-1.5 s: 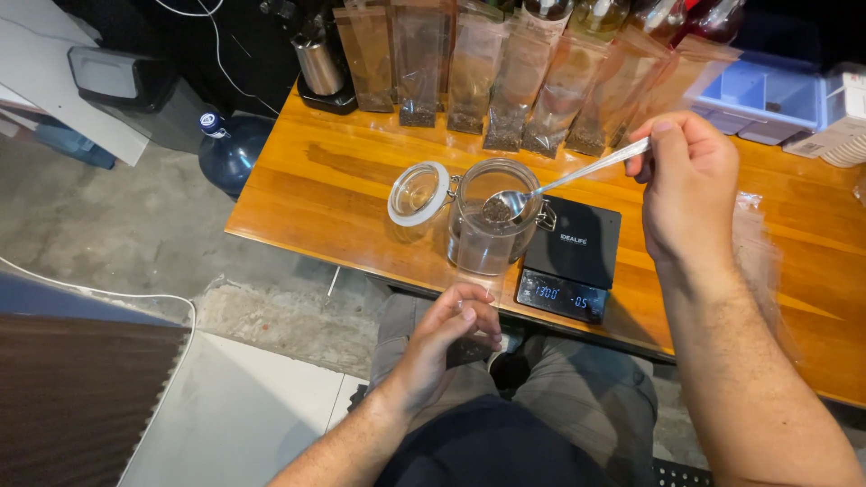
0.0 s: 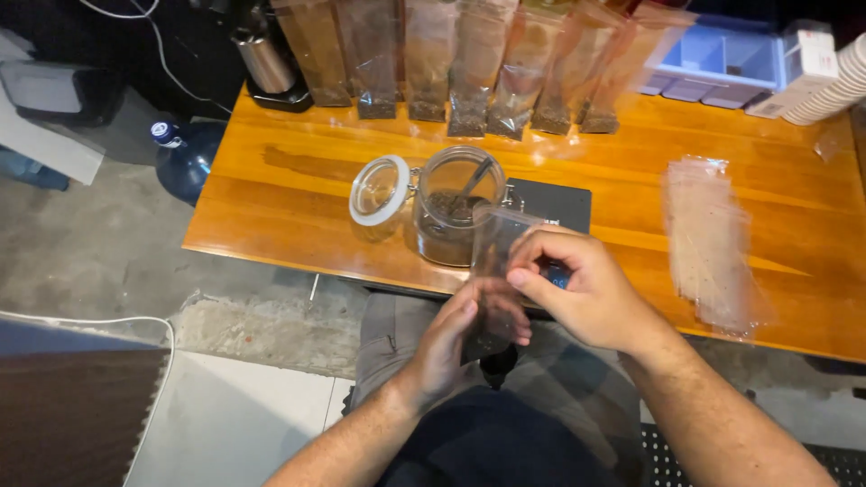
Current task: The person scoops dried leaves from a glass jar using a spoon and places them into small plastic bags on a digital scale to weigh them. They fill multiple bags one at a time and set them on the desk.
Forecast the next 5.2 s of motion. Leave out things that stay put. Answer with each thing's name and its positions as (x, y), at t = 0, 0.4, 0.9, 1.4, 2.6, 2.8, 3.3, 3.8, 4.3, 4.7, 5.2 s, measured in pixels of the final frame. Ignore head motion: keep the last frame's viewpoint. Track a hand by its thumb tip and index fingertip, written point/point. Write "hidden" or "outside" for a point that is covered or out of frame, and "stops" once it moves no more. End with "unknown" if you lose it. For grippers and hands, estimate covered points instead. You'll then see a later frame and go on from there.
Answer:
small clear plastic bag of dried leaves: (498, 277) (578, 266) (597, 283) (580, 298) (593, 210) (593, 210) (593, 210) (593, 210) (590, 207) (599, 247) (286, 208)
left hand: (473, 302)/(512, 284) (565, 326)/(568, 304) (550, 323)/(549, 312) (560, 343)/(550, 313) (494, 331)/(489, 341) (488, 334)/(476, 351) (490, 331)/(473, 351) (488, 327)/(478, 348) (487, 333)/(488, 341) (516, 347)/(485, 291) (321, 237)/(327, 234)
right hand: (506, 272)/(523, 282) (610, 266)/(634, 275) (581, 308)/(577, 286) (579, 298)/(574, 319) (670, 229)/(682, 219) (669, 227)/(675, 217) (664, 225)/(669, 216) (624, 228)/(633, 207) (632, 220)/(629, 202) (604, 287)/(582, 284) (622, 258)/(636, 232)

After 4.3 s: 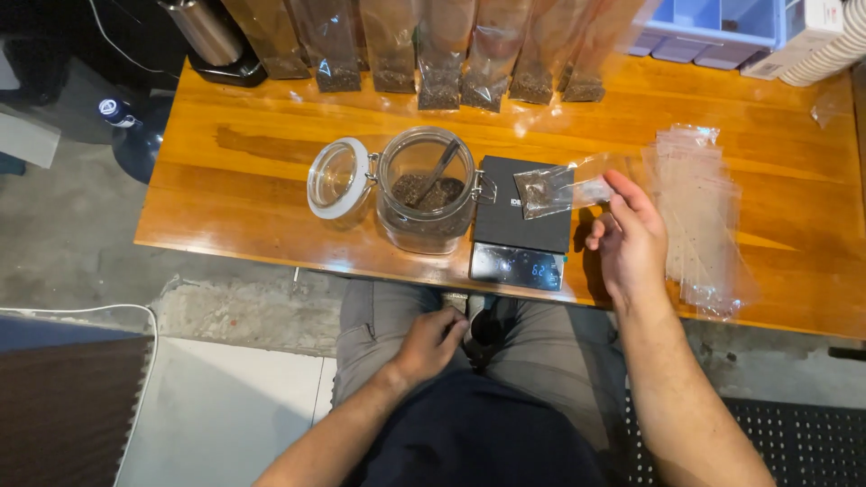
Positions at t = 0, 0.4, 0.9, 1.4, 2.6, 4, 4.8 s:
small clear plastic bag of dried leaves: (571, 185) (574, 239) (230, 204) (244, 59) (249, 31) (282, 68) (282, 68)
left hand: (465, 320)/(467, 327) (487, 346)/(453, 289) (270, 236)/(278, 231) (261, 87)/(264, 80) (247, 66)/(240, 73) (452, 379)/(464, 340) (453, 363)/(491, 376)
right hand: (614, 200)/(611, 180) (577, 285)/(555, 280) (600, 245)/(616, 217) (605, 241)/(610, 231) (607, 240)/(610, 232) (498, 330)/(487, 299) (457, 330)/(453, 322)

